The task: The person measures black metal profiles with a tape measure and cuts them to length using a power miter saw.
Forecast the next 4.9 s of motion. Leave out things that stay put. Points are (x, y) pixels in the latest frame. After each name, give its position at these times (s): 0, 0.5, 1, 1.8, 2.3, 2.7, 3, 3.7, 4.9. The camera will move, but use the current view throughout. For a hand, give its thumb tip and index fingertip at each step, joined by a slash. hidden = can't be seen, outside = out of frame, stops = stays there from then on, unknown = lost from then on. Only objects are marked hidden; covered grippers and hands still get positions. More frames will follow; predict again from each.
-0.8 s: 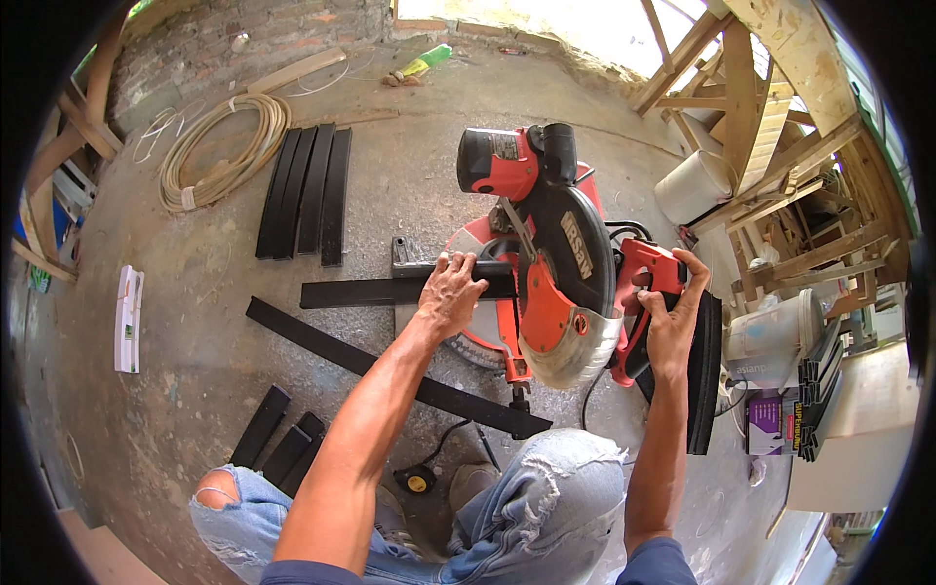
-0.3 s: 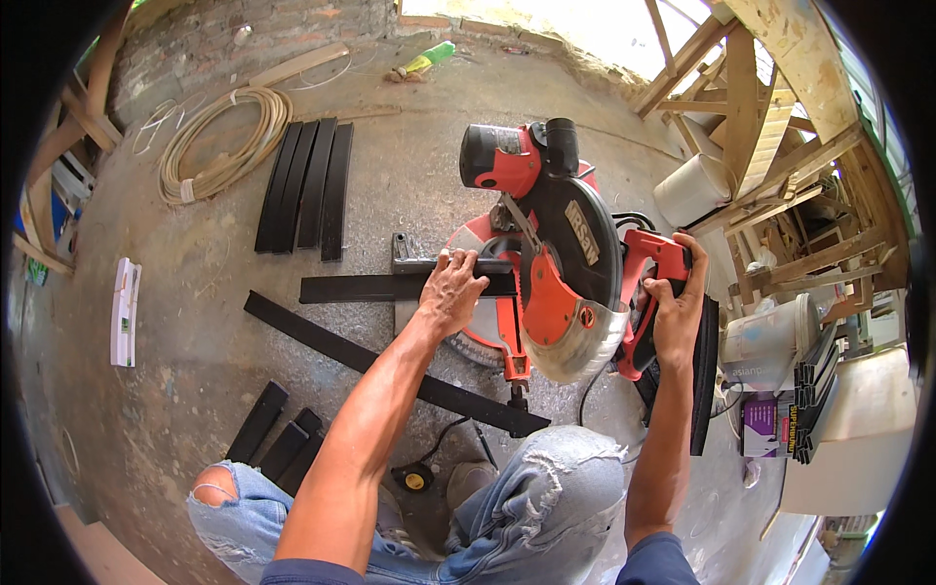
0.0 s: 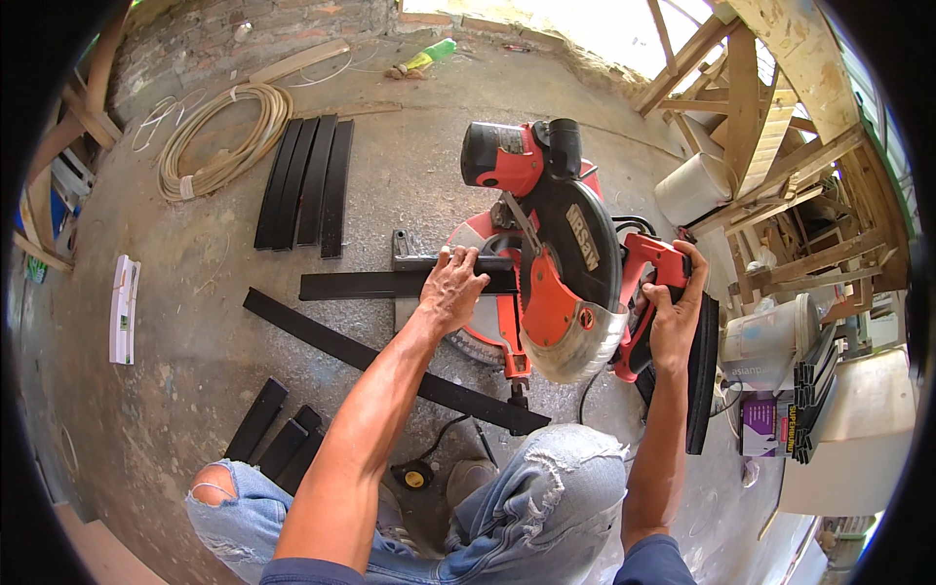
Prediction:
right hand: (654, 286)/(676, 243) (672, 266)/(674, 245) (697, 257)/(674, 240) (692, 254)/(669, 235) (692, 234)/(669, 217) (695, 233)/(670, 217) (696, 234)/(671, 217) (694, 255)/(669, 235) (692, 254)/(669, 234)

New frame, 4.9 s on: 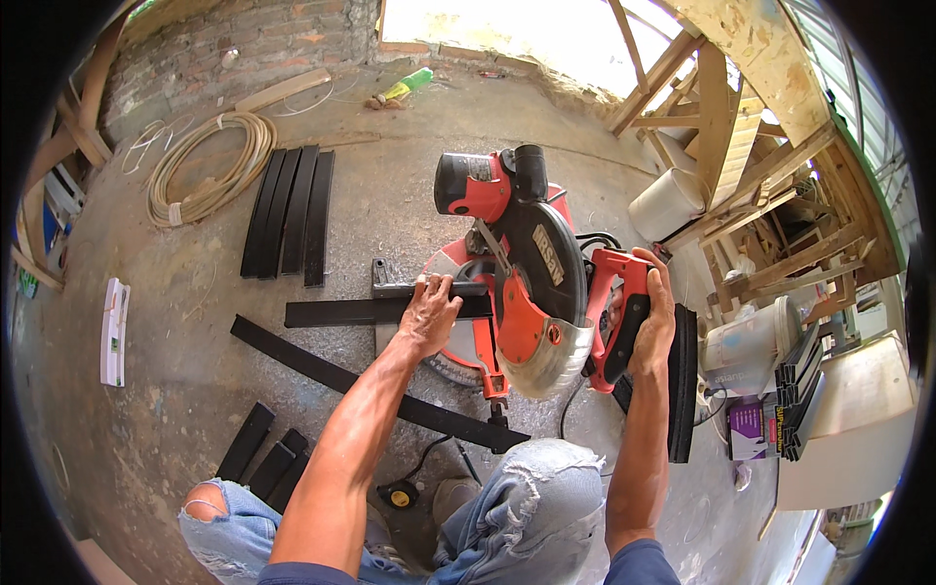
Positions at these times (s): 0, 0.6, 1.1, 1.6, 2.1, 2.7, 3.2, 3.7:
red and black miter saw: (535, 275) (535, 273) (536, 273) (534, 275) (532, 277) (532, 281) (531, 285) (526, 292)
right hand: (657, 268)/(635, 251) (657, 263)/(633, 247) (657, 263)/(634, 247) (657, 269)/(634, 252) (656, 276)/(633, 259) (653, 288)/(631, 269) (650, 298)/(630, 277) (641, 320)/(624, 296)

